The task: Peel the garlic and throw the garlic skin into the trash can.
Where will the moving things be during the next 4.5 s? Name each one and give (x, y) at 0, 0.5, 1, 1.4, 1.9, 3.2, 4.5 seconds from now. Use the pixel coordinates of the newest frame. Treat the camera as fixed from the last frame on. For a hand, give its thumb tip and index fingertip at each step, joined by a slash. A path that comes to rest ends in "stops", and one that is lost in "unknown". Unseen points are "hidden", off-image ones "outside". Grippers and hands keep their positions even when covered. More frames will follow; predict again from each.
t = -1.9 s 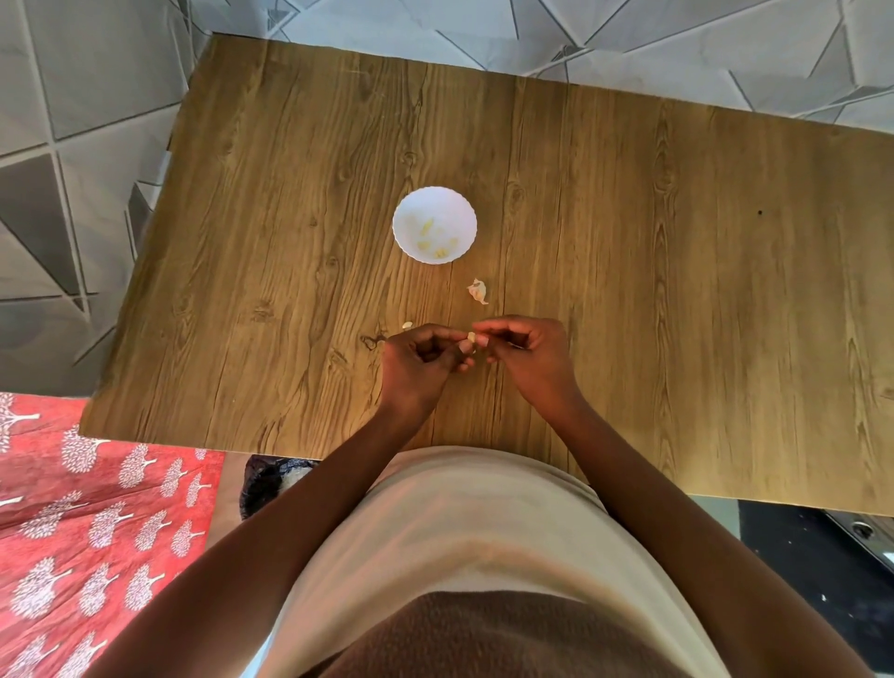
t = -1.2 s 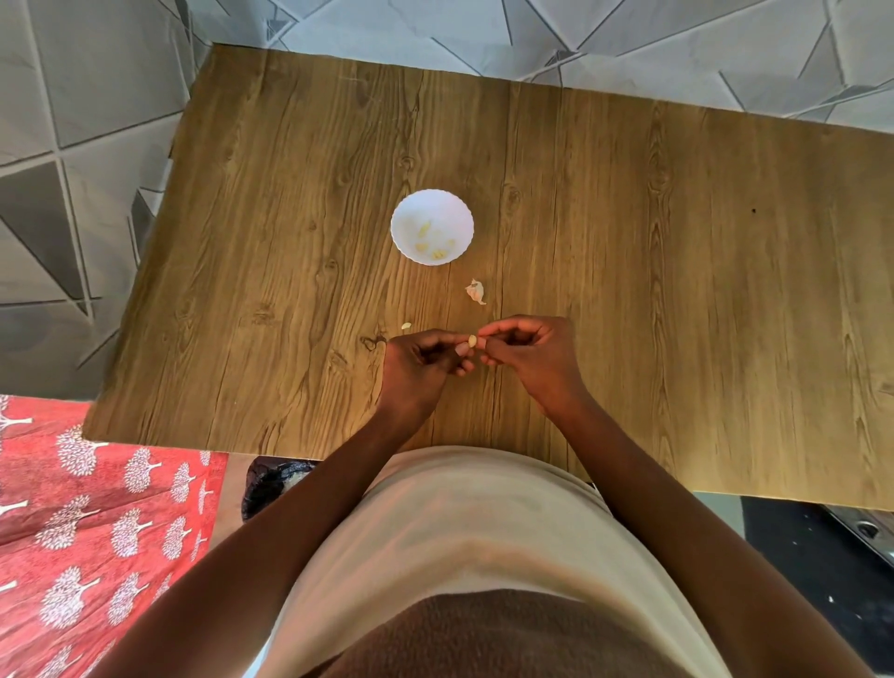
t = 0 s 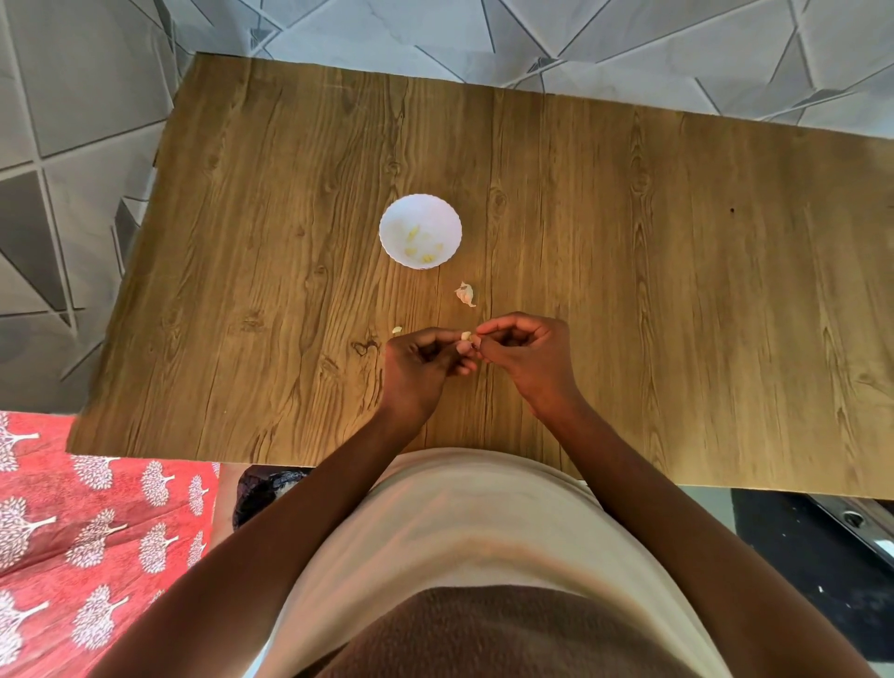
garlic clove: (467, 337) (460, 333) (463, 341) (466, 342) (456, 347) hidden (429, 339)
garlic skin scraps: hidden hidden hidden hidden (466, 352) (476, 344) (457, 374)
left hand: (464, 345)/(468, 338) (458, 344)/(461, 331) (458, 348)/(460, 341) (463, 349)/(464, 328) (448, 351)/(453, 343) (412, 339)/(422, 328) (398, 373)/(398, 362)
right hand: (476, 340)/(481, 329) (485, 339)/(487, 330) (474, 342)/(472, 329) (476, 347)/(471, 337) (473, 352)/(470, 345) (484, 345)/(479, 338) (473, 384)/(462, 351)

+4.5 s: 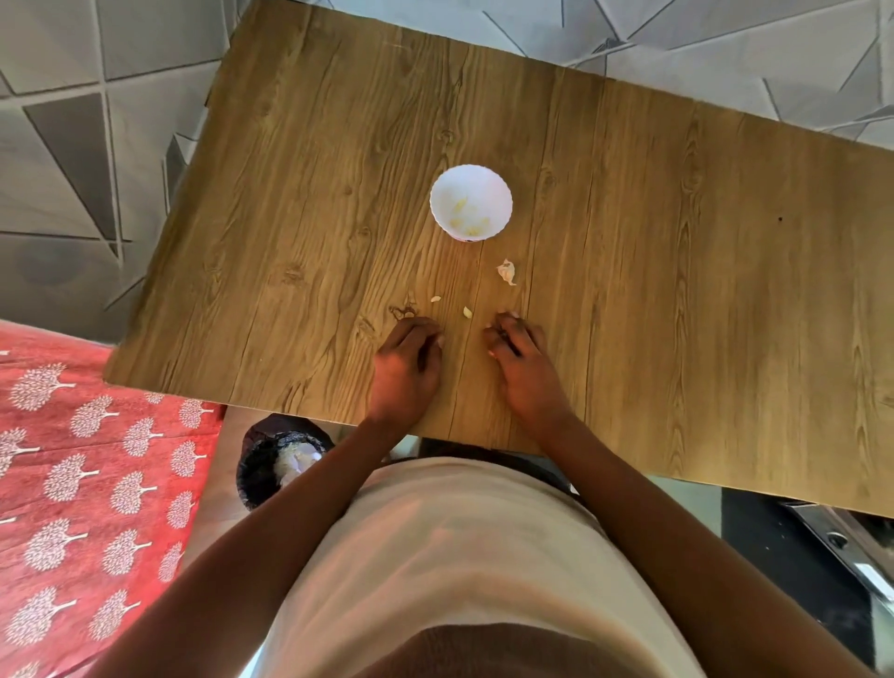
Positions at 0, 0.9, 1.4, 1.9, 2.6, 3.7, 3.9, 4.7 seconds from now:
garlic skin scraps: (489, 351) (487, 371) (395, 419) (286, 476) (287, 468) hidden hidden hidden
left hand: (433, 342)/(435, 331) (440, 345)/(436, 331) (438, 365)/(434, 341) (254, 467)/(275, 447) (277, 485)/(279, 483) (251, 481)/(276, 471) (249, 482)/(268, 469) (282, 451)/(292, 442)
right hand: (504, 362)/(496, 328) (509, 386)/(493, 365) (492, 397)/(485, 383) (293, 479)/(283, 471) (289, 470)/(284, 470) (271, 481)/(258, 482) (281, 475)/(276, 470) (348, 436)/(333, 431)

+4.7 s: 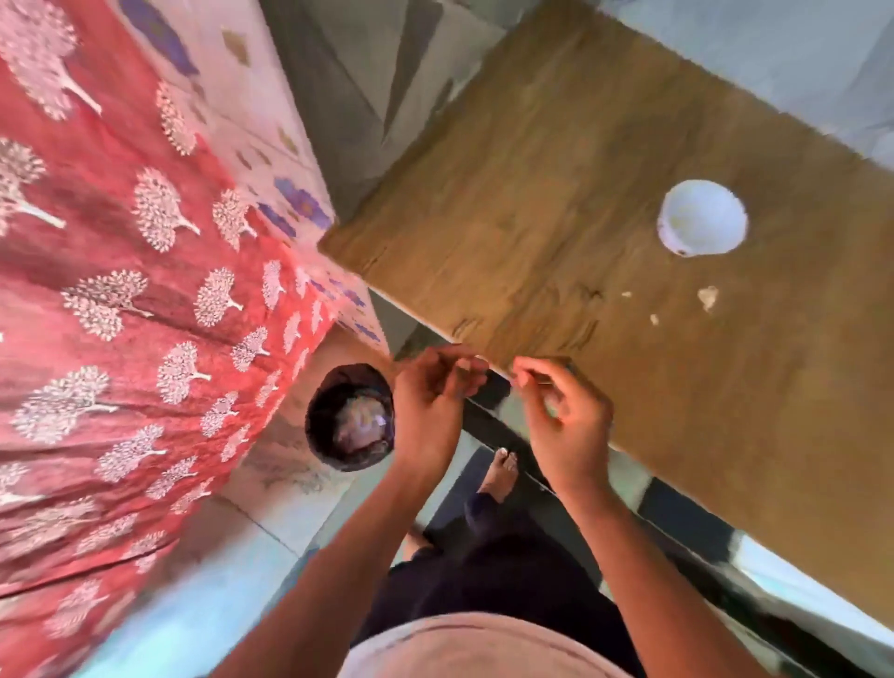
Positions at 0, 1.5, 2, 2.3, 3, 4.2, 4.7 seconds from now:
partial garlic bulb: (708, 296) (708, 296) (708, 296) (708, 296) (752, 312) (738, 313) (732, 306)
garlic clove: (654, 319) (698, 220) hidden hidden hidden hidden hidden
small peeled garlic clove: (626, 294) (695, 211) hidden hidden hidden hidden hidden
left hand: (460, 364)/(470, 360) (665, 223)/(683, 213) (668, 246)/(687, 229) (669, 311)/(678, 290) (740, 312)/(747, 298) (723, 322)/(731, 306) (720, 313)/(731, 289)
right hand: (529, 376)/(520, 364) (700, 247)/(704, 225) (744, 235)/(744, 209) (737, 306)/(740, 290) (751, 320)/(768, 303) (746, 316)/(750, 308) (752, 319)/(758, 313)

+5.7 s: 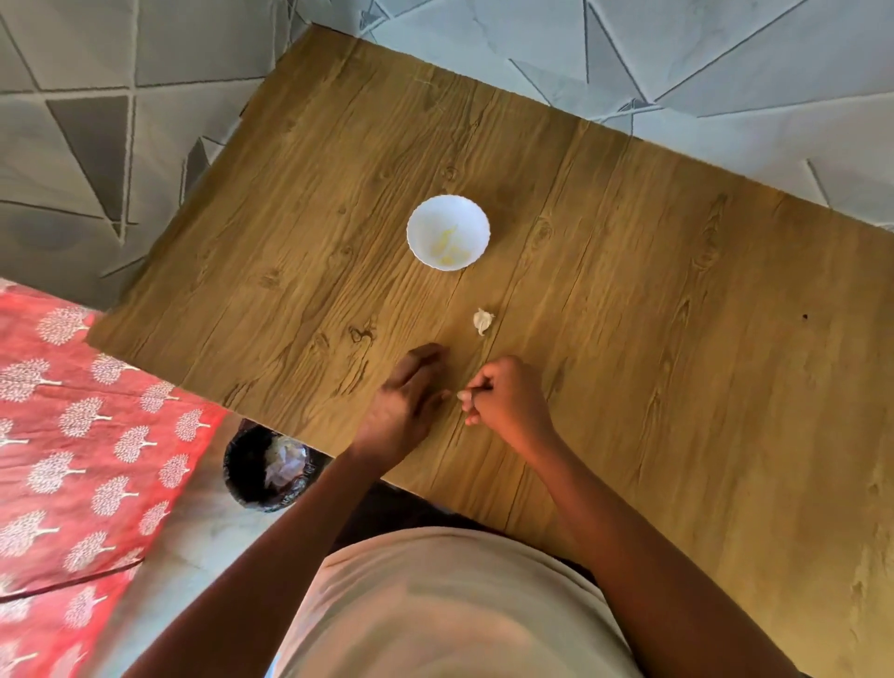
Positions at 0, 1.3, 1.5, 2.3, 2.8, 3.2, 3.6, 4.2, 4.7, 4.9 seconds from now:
garlic clove: (460, 396) (466, 379) (467, 379) (460, 378) (462, 384) (465, 394) (463, 390) (452, 378) stops
left hand: (444, 389)/(442, 365) (453, 386)/(462, 370) (455, 384)/(465, 367) (456, 379)/(460, 371) (454, 388)/(463, 387) (461, 394)/(468, 394) (459, 396)/(467, 382) (447, 382)/(450, 368) (449, 385)/(457, 368) (453, 384)/(462, 366)
right hand: (466, 395)/(470, 399) (467, 379)/(461, 388) (470, 371)/(462, 385) (465, 374)/(460, 389) (473, 386)/(462, 391) (472, 395)/(462, 397) (467, 395)/(464, 400) (465, 401)/(470, 407) (469, 382)/(462, 373) (470, 380)/(460, 378)

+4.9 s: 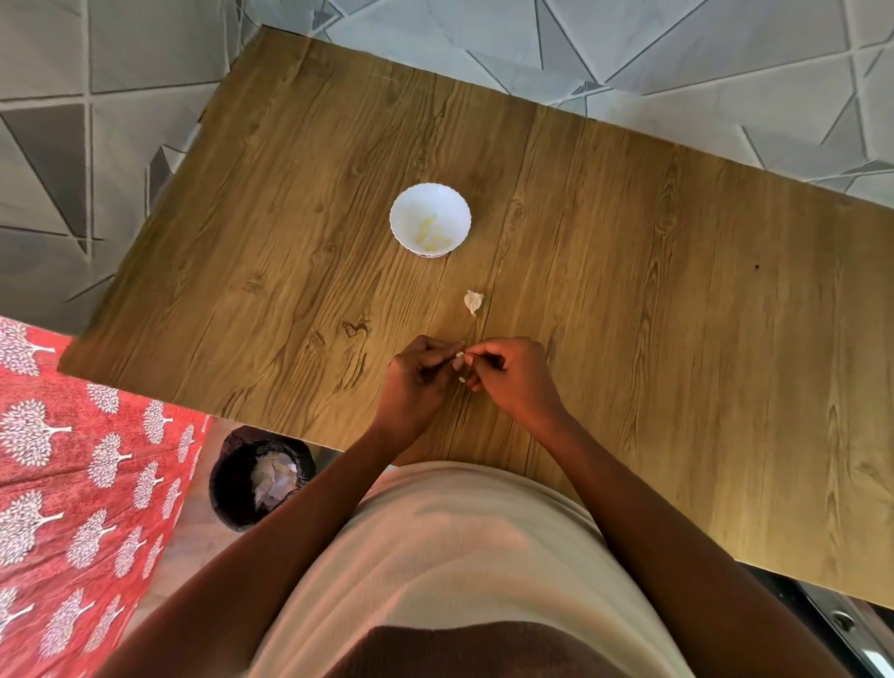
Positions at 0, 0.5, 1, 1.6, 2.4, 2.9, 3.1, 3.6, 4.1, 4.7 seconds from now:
left hand: (456, 362)/(463, 345) (459, 367)/(469, 352) (453, 367)/(457, 354) (459, 370)/(459, 357) (463, 366)/(462, 357) (461, 371)/(462, 369) (461, 369)/(464, 368) (451, 362)/(457, 360) (449, 358)/(456, 356) (452, 360)/(450, 356)
right hand: (472, 357)/(462, 356) (466, 367)/(468, 366) (476, 371)/(481, 373) (469, 365)/(467, 356) (474, 363)/(469, 353) (474, 370)/(468, 361) (475, 370)/(468, 360) (473, 365)/(469, 352) stops

